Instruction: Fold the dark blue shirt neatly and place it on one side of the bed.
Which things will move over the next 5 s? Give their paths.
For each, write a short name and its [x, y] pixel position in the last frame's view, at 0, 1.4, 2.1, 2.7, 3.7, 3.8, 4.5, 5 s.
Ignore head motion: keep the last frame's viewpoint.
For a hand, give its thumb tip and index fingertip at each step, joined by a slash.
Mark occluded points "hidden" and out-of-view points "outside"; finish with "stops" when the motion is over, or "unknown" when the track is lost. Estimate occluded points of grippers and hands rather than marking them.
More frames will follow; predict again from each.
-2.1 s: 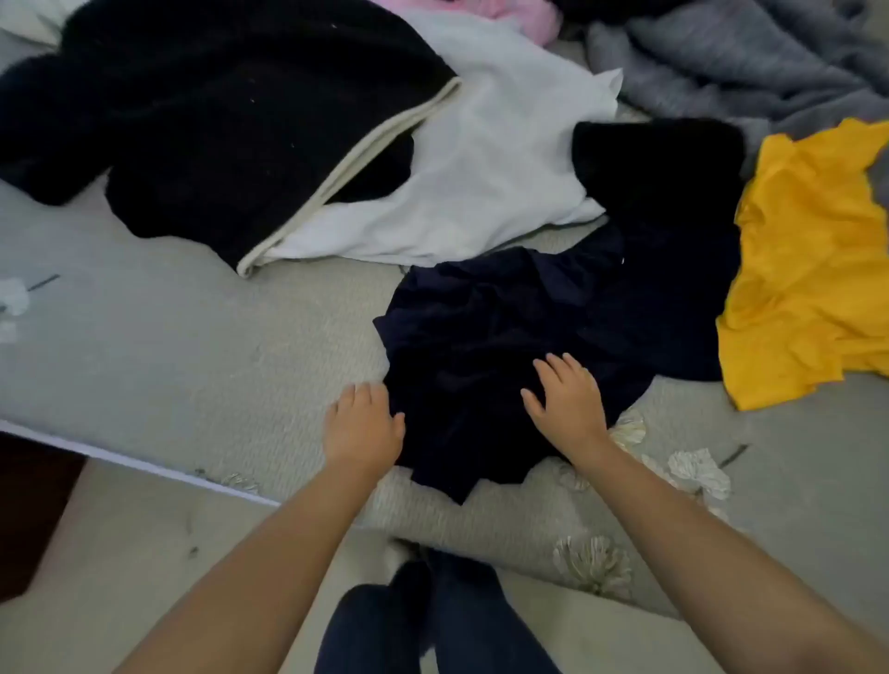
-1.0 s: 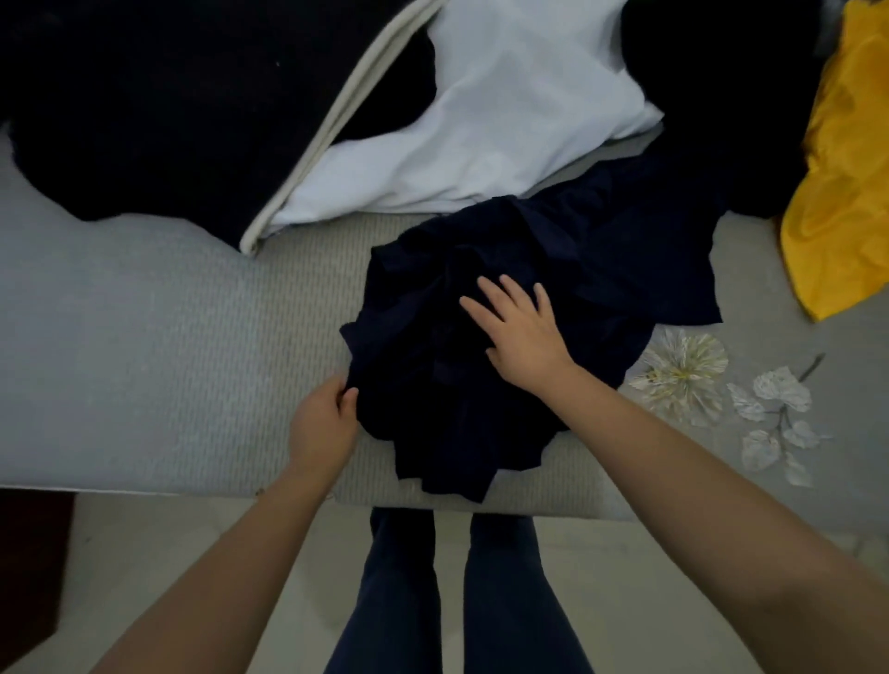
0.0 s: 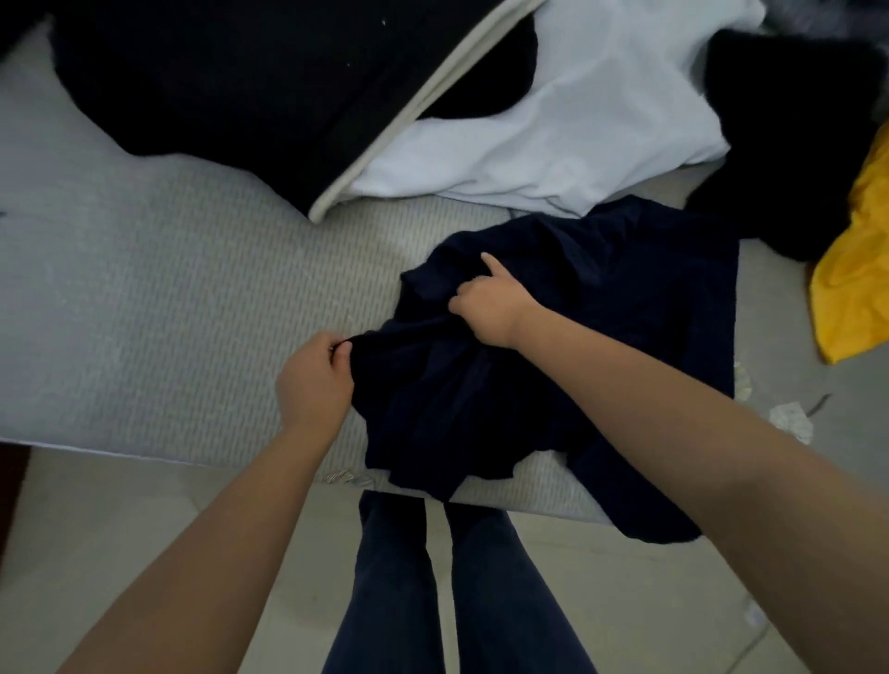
dark blue long-sleeved shirt: [542, 354] outside hidden hidden [480, 284] [452, 278] [407, 205] [408, 210]

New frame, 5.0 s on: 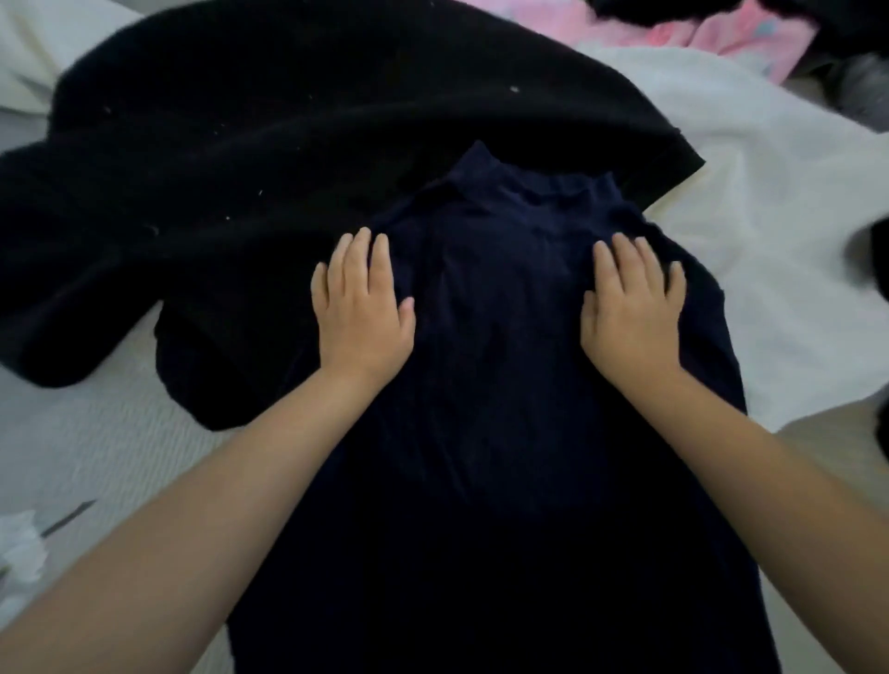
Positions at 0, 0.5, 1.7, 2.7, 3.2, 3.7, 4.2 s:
dark blue long-sleeved shirt: [507, 479] [499, 441] [505, 500] [514, 441] [543, 459] [526, 411] [603, 523]
left hand: [405, 295]/[370, 233] [341, 630]/[309, 597] [368, 422]/[387, 396] [339, 241]/[310, 236] [466, 383]/[458, 301] [587, 588]/[613, 525] outside/[685, 597]
right hand: [597, 293]/[607, 250] [417, 586]/[423, 527] outside [664, 274]/[678, 279] [684, 311]/[708, 294] outside outside

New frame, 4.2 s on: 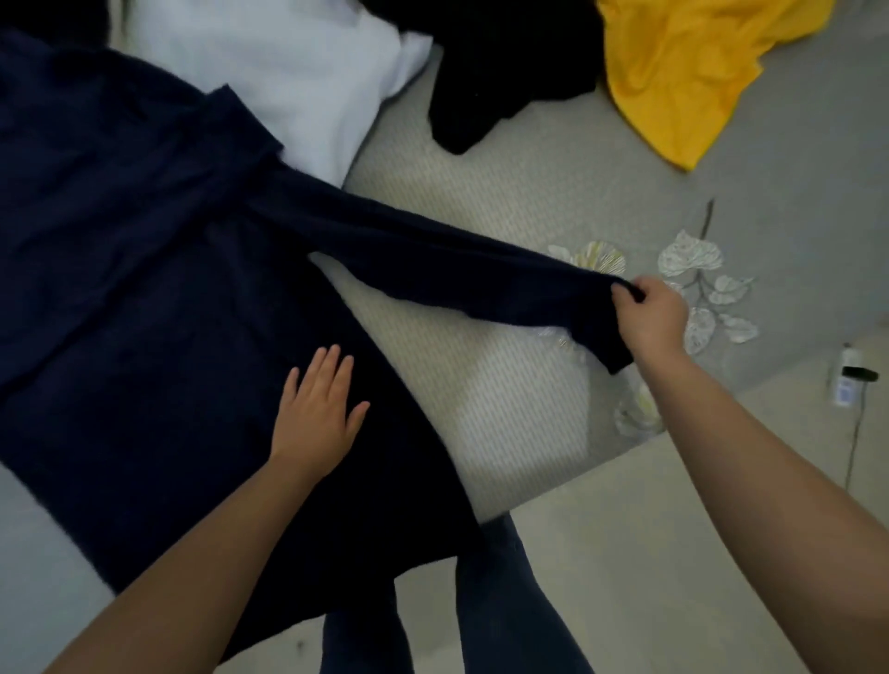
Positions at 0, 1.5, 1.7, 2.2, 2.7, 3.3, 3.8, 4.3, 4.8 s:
dark blue long-sleeved shirt: [187, 333] [15, 396] outside [119, 327] [121, 280] [98, 288] [117, 290] [98, 303] [144, 321]
left hand: [366, 392]/[344, 344] outside outside [40, 288]/[7, 244] [34, 178]/[42, 203] [2, 182]/[18, 186] [8, 171]/[6, 210] outside outside
right hand: [621, 281]/[621, 290] outside outside [240, 167]/[222, 128] [261, 75]/[246, 79] [231, 71]/[196, 55] [244, 32]/[251, 39] [156, 114]/[179, 76] [291, 218]/[257, 186]

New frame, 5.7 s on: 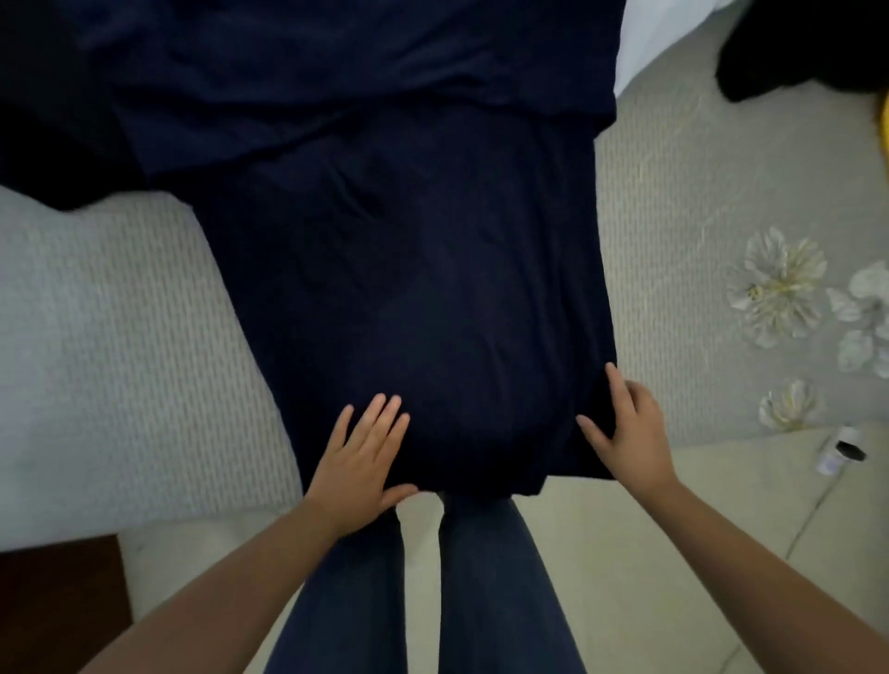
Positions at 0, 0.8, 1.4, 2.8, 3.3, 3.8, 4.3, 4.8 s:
dark blue long-sleeved shirt: [403, 181] [437, 234] [451, 271] [471, 535] [473, 483] [439, 313] [422, 273] [432, 265]
left hand: [404, 513]/[385, 433] [453, 492]/[443, 435] [546, 476]/[499, 429] outside [201, 615]/[198, 554] [151, 223]/[171, 198] [194, 127]/[211, 111] [186, 192]/[183, 198]
right hand: [580, 425]/[605, 369] [642, 468]/[636, 430] [671, 476]/[640, 425] [700, 662]/[649, 602] [744, 448]/[757, 374] [671, 166]/[656, 162] [623, 101]/[632, 73] [505, 241]/[514, 200]

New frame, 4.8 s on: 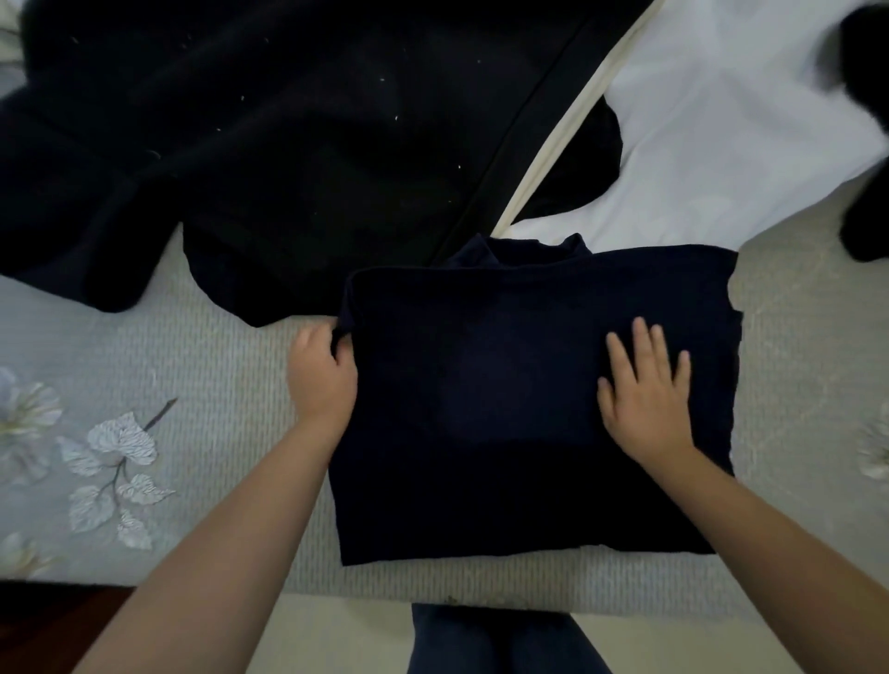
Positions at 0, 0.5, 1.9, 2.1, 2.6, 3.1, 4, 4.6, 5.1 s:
dark blue long-sleeved shirt: [535, 403] [527, 396] [588, 433] [601, 439] [550, 453] [450, 442] [445, 389] outside hidden
left hand: [347, 329]/[342, 329] [402, 431]/[359, 395] [700, 339]/[754, 309] [699, 333]/[723, 323] [674, 329]/[684, 326] [323, 345]/[351, 351] [345, 386]/[382, 382] outside unknown
right hand: [606, 384]/[616, 345] [689, 434]/[724, 411] [699, 479]/[702, 479] [700, 502]/[725, 506] [697, 526]/[706, 530] [377, 581]/[371, 574] [387, 521]/[401, 486] outside unknown

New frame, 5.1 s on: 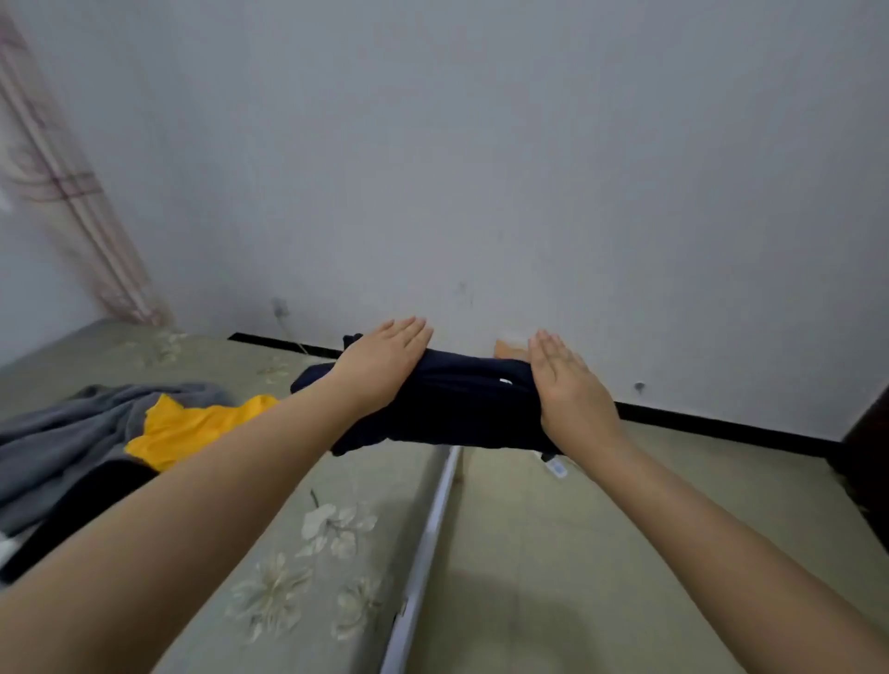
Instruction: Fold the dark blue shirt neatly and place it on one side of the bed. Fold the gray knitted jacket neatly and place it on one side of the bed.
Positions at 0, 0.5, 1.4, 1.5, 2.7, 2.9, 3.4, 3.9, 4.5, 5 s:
dark blue long-sleeved shirt: [438, 400] [511, 179] [452, 162] [430, 168] [180, 247] [165, 277] [45, 311] [56, 362] [59, 372] [59, 372]
left hand: [405, 350]/[435, 306] [474, 152]/[494, 123] [431, 137]/[436, 121] [409, 141]/[412, 124] [182, 220]/[165, 211] [145, 242]/[128, 237] [25, 285]/[5, 274] [81, 359]/[59, 356] [146, 375]/[134, 387] [181, 391]/[173, 402]
right hand: [578, 416]/[552, 363] [576, 154]/[563, 116] [487, 142]/[476, 121] [463, 144]/[452, 125] [209, 206]/[188, 194] [176, 225]/[151, 217] [70, 265]/[45, 260] [118, 340]/[98, 341] [125, 364]/[111, 370] [131, 397]/[120, 408]

